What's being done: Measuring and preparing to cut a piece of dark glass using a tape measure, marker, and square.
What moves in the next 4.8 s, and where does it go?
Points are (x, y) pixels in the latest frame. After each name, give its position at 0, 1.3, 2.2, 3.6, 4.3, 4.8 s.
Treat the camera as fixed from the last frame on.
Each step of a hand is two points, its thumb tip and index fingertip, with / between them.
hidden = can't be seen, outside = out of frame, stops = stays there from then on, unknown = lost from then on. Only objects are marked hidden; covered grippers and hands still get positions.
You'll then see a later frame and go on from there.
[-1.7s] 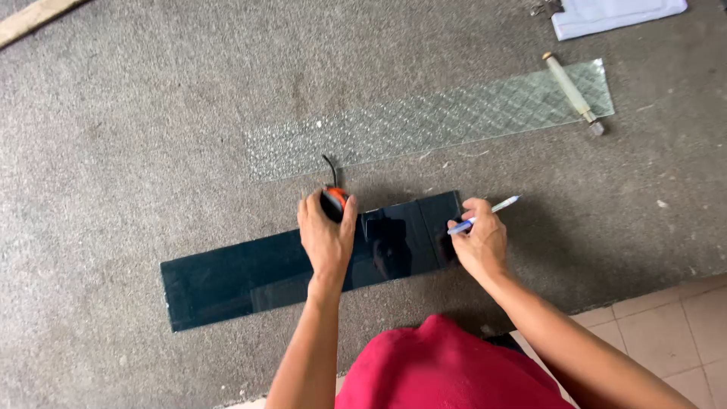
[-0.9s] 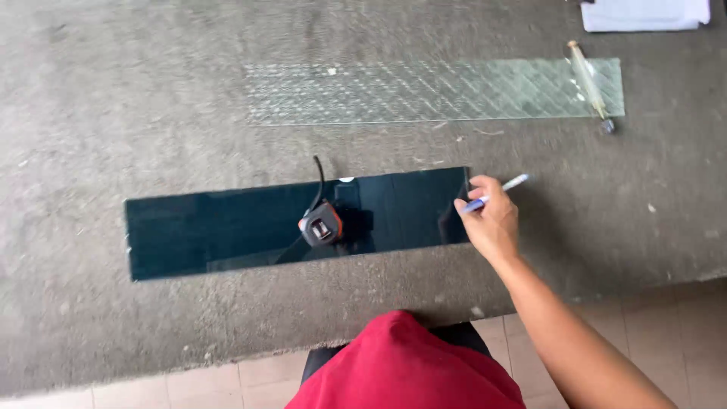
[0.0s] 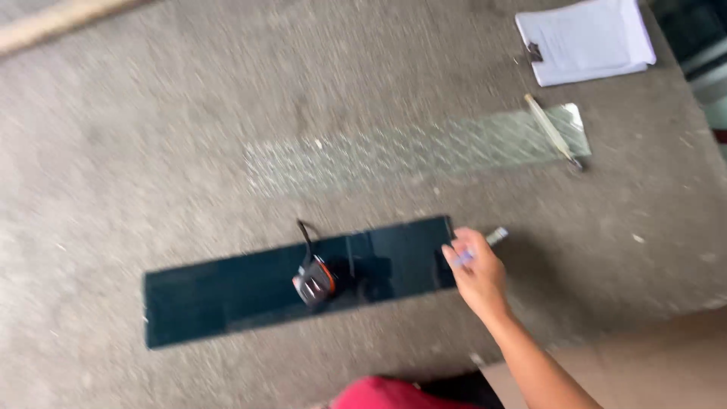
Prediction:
orange and black tape measure: (315, 282) (392, 284) (351, 255) (346, 266) (348, 262) (349, 260)
white and blue marker: (480, 248) (441, 285) (481, 310) (456, 274) (446, 270) (447, 270)
right hand: (443, 248)/(455, 231) (416, 310)/(423, 295) (454, 311)/(460, 306) (426, 260)/(424, 257) (417, 251)/(416, 250) (416, 252)/(416, 251)

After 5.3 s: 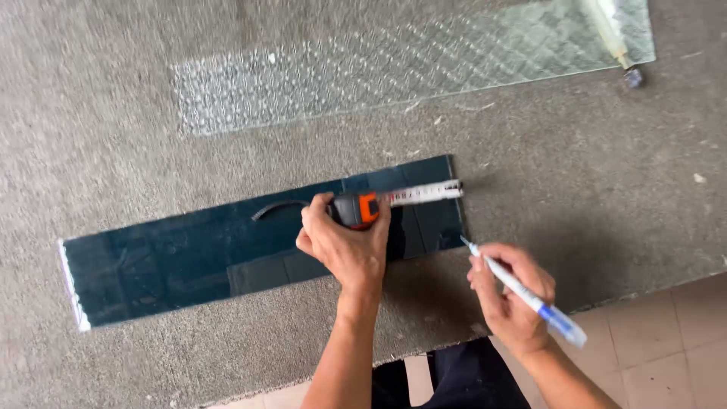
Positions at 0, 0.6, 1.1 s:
orange and black tape measure: (354, 209) (377, 240) (381, 242)
white and blue marker: (526, 294) (519, 294) (511, 288)
left hand: (385, 202)/(331, 196) (413, 231)/(349, 223) (425, 231)/(353, 221)

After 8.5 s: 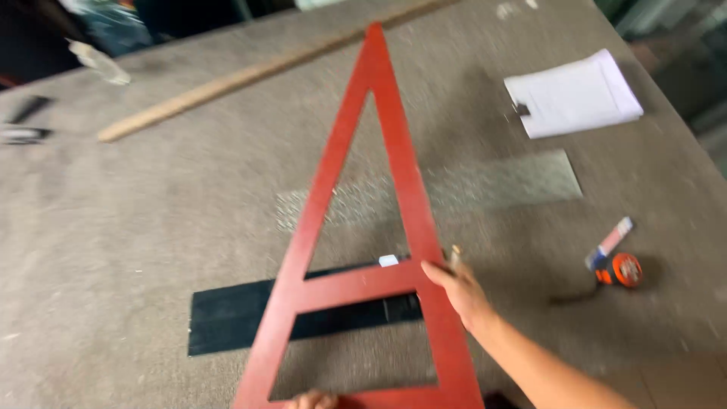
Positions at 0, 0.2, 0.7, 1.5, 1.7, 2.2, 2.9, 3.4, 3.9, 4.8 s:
pen-style glass cutter: (457, 261) (447, 259) (511, 387) (483, 352) (502, 360) (545, 313) (513, 323) (476, 308) (476, 310) (548, 273)
large red triangular square: (358, 284) (328, 255) (344, 221) (363, 197) (338, 210) (317, 221) (333, 193) (291, 195) (271, 205) (333, 188)
left hand: (329, 392)/(329, 388) (319, 381)/(326, 372) (356, 371)/(343, 329) (377, 359)/(348, 315) (379, 364)/(352, 302) (378, 341)/(363, 299) (387, 359)/(359, 301) (389, 362)/(359, 305) (387, 363)/(360, 306) (382, 338)/(382, 298)
right hand: (431, 269)/(419, 267) (417, 262)/(414, 275) (474, 370)/(468, 372) (449, 338)/(447, 342) (467, 323)/(454, 335) (505, 288)/(499, 289) (467, 292)/(464, 284) (428, 277)/(430, 279) (426, 281)/(430, 284) (529, 272)/(532, 262)

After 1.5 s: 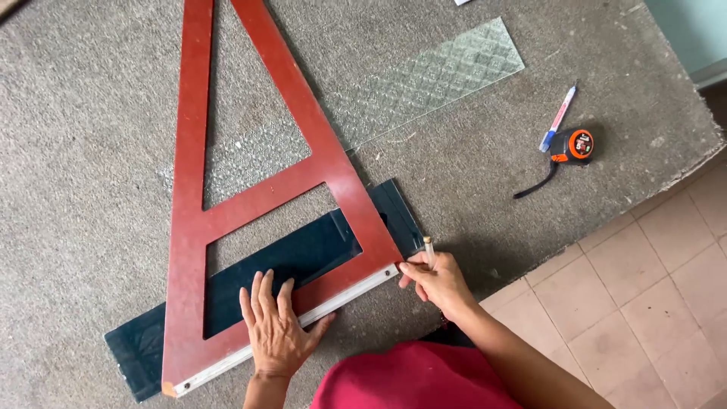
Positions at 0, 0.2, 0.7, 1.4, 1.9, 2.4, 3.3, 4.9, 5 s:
dark glass strip: (268, 278) (268, 278) (268, 278) (268, 278) (268, 278) (268, 278) (268, 278) (264, 308) (257, 297)
pen-style glass cutter: (429, 256) (448, 259) (482, 208) (456, 226) (418, 220) (418, 222) (478, 164) (463, 145) (463, 145)
large red triangular square: (266, 195) (221, 214) (192, 223) (199, 180) (85, 225) (27, 281) (184, 195) outside outside
left hand: (335, 314)/(289, 280) (338, 316)/(290, 265) (329, 285)/(300, 251) (345, 308)/(297, 260) (348, 312)/(298, 265) (347, 314)/(300, 266) (335, 292)/(324, 248) unknown
right hand: (405, 268)/(403, 272) (423, 253)/(411, 266) (461, 209)/(453, 210) (423, 225)/(417, 216) (373, 217)/(377, 218) (372, 221)/(378, 225) (475, 177)/(476, 166) (409, 255)/(410, 283) (433, 267)/(425, 295)

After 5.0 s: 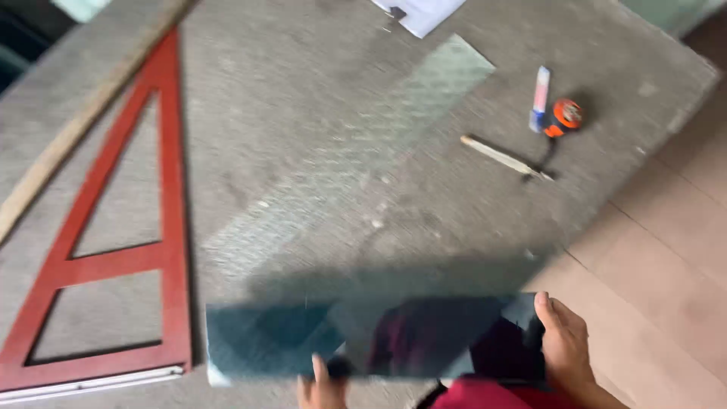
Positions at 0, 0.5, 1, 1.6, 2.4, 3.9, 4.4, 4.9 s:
dark glass strip: (375, 339) (469, 232) (458, 201) (452, 263) (290, 304) hidden hidden (324, 332)
small clear plastic bottle: hidden hidden hidden hidden outside outside outside (152, 274)
left hand: (318, 328)/(317, 328) (394, 205)/(372, 221) (473, 253)/(451, 176) (457, 235)/(451, 204) (297, 294)/(285, 303) outside outside (152, 281)/(139, 266)
right hand: (544, 294)/(541, 325) (588, 344)/(570, 343) (591, 337)/(545, 346) (617, 313)/(593, 335) (423, 214)/(420, 210) unknown

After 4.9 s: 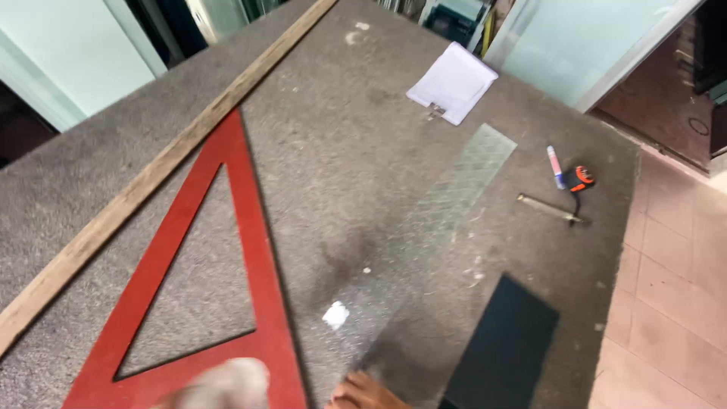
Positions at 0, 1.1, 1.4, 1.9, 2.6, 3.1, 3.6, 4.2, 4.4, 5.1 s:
orange and black tape measure: (579, 178) (579, 178) (579, 178) (579, 178) (574, 271) (566, 308) (565, 329) (470, 326) stops
white and blue marker: (556, 166) (556, 166) (565, 137) (619, 119) (630, 246) (605, 257) (589, 286) (526, 219) (541, 215) (552, 247)
small clear plastic bottle: (227, 386) (493, 203) (493, 203) (451, 309) (450, 323) stops
left hand: (290, 368)/(270, 355) (509, 296)/(479, 296) (505, 227)/(471, 220) (449, 297)/(429, 312) (588, 255)/(598, 250) (615, 291)/(593, 285) (617, 304)/(588, 293) (504, 302)/(497, 317) (495, 305)/(488, 320) (495, 303)/(484, 316)
right hand: (346, 401)/(345, 406) (569, 127)/(564, 128) (570, 133)/(557, 128) (594, 121)/(590, 117) (633, 273)/(636, 243) (610, 275)/(611, 258) (608, 301)/(607, 289) (524, 236)/(528, 224) (536, 221)/(532, 218) (546, 244)/(543, 242)

